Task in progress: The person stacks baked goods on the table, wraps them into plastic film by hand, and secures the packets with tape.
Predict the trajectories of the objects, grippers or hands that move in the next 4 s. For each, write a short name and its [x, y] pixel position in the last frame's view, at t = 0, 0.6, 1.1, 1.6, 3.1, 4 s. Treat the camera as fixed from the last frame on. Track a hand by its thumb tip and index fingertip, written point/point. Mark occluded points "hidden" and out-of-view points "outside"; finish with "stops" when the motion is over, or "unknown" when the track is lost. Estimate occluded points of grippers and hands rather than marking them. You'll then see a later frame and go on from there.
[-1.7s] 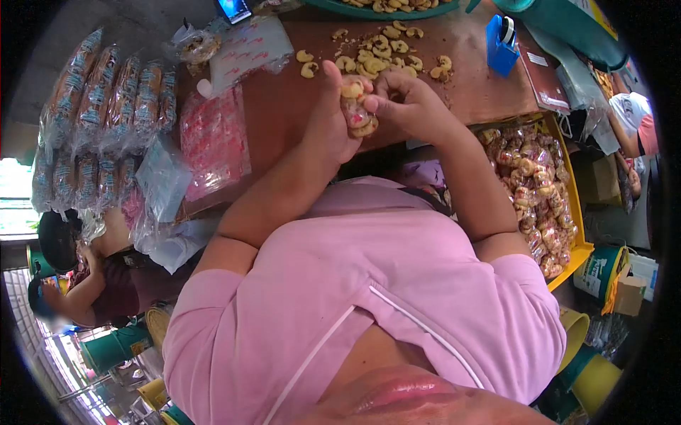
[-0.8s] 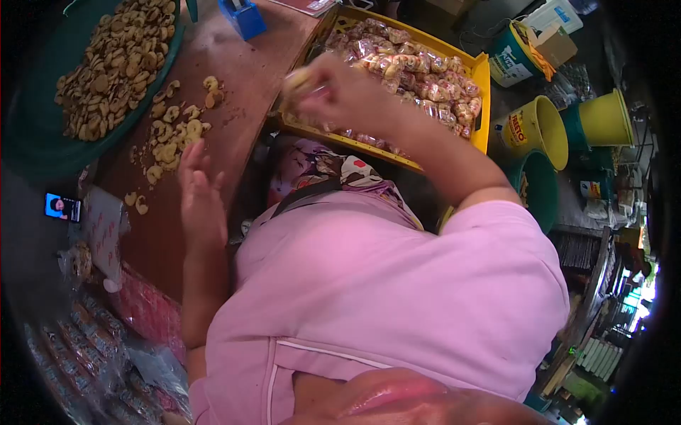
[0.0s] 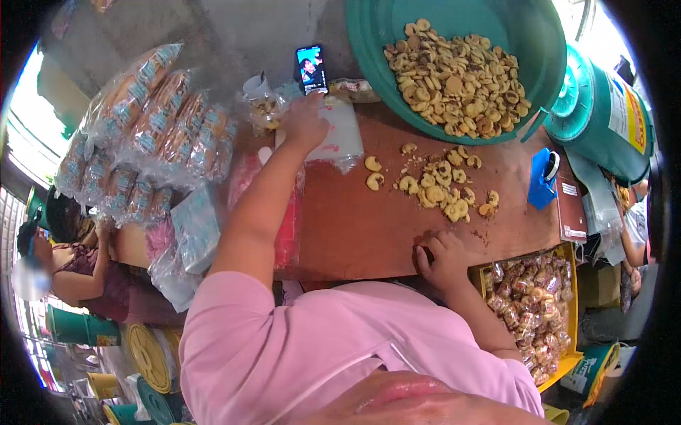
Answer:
left hand: [322, 120]/[320, 95] [325, 104]/[318, 89] [274, 215]/[269, 201] [271, 221]/[269, 216] [373, 242]/[397, 205] [340, 255]/[369, 208]

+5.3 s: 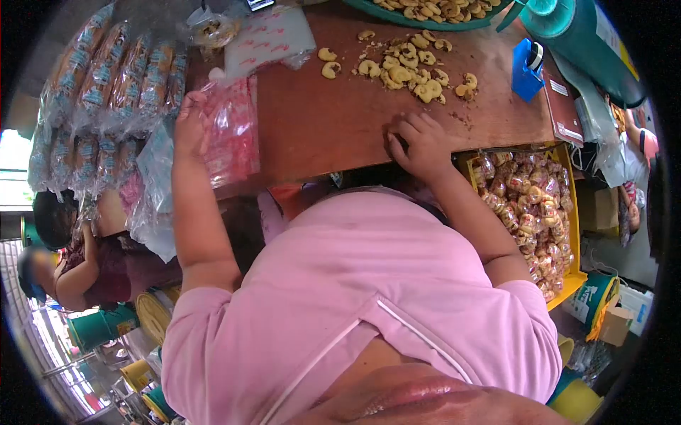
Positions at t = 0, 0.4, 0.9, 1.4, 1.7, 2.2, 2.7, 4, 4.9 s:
clear plastic film sheet: [223, 122] [363, 108] [351, 107] [316, 121] [314, 118] [361, 98] stops
left hand: [204, 97]/[209, 95] [377, 153]/[372, 138] [320, 106]/[315, 98] [274, 121]/[249, 95] [278, 121]/[251, 91] [293, 114]/[278, 81] [337, 85]/[338, 55] [330, 73]/[331, 56] [330, 72]/[331, 53]
right hand: [393, 136]/[401, 134] [397, 137]/[400, 127] [393, 142]/[391, 128] [360, 143]/[352, 115] [349, 109]/[349, 75] [414, 113]/[411, 86] [433, 36]/[438, 26] [459, 39]/[467, 30] [459, 44]/[467, 30]

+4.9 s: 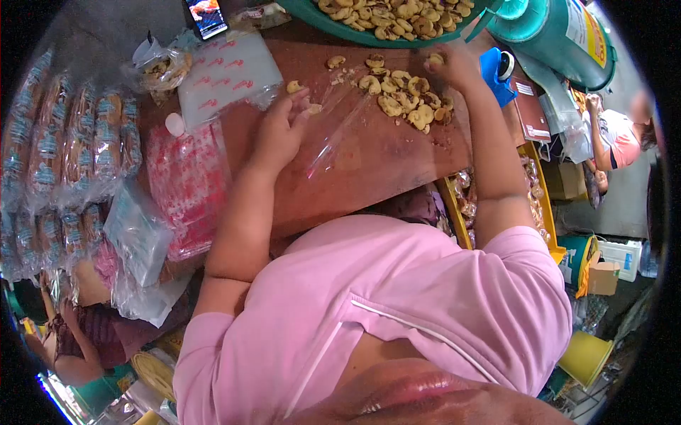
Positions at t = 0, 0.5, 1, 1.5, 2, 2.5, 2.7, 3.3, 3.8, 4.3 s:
clear plastic film sheet: [343, 134] [343, 134] [343, 134] [343, 134] [376, 145] [355, 155] [342, 148] [318, 174] [327, 173] [327, 173]
stack of crescent cookies: [434, 61] [421, 31] [399, 2] [381, 0] [441, 137] [445, 131] [439, 132] [339, 175] [344, 165] [345, 164]
left hand: [306, 112]/[304, 89] [308, 113]/[307, 93] [305, 111]/[304, 90] [308, 111]/[305, 92] [368, 149]/[386, 137] [322, 164]/[324, 135] [303, 162]/[301, 134] [286, 170]/[272, 144] [343, 183]/[334, 141] [344, 184]/[334, 143]
right hand: [431, 62]/[438, 46] [419, 39]/[418, 17] [391, 8]/outside [369, 11]/outside [429, 145]/[450, 109] [436, 140]/[456, 109] [424, 143]/[446, 104] [337, 192]/[338, 131] [356, 185]/[352, 135] [362, 171]/[349, 140]

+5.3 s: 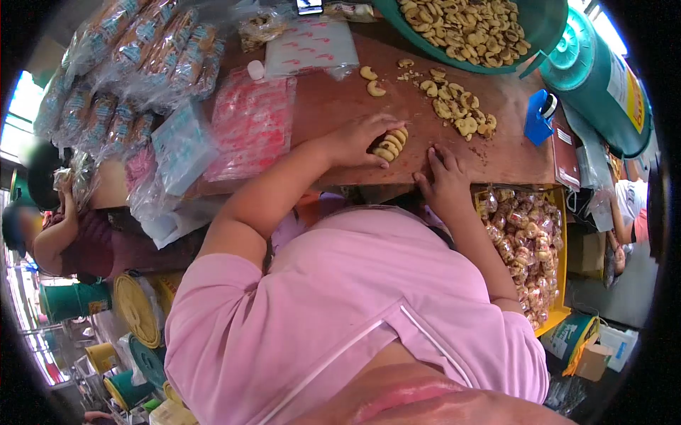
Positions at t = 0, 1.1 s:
clear plastic film sheet: [383, 133] [389, 146]
right hand: [423, 175]/[432, 150] [419, 136]/[415, 132]

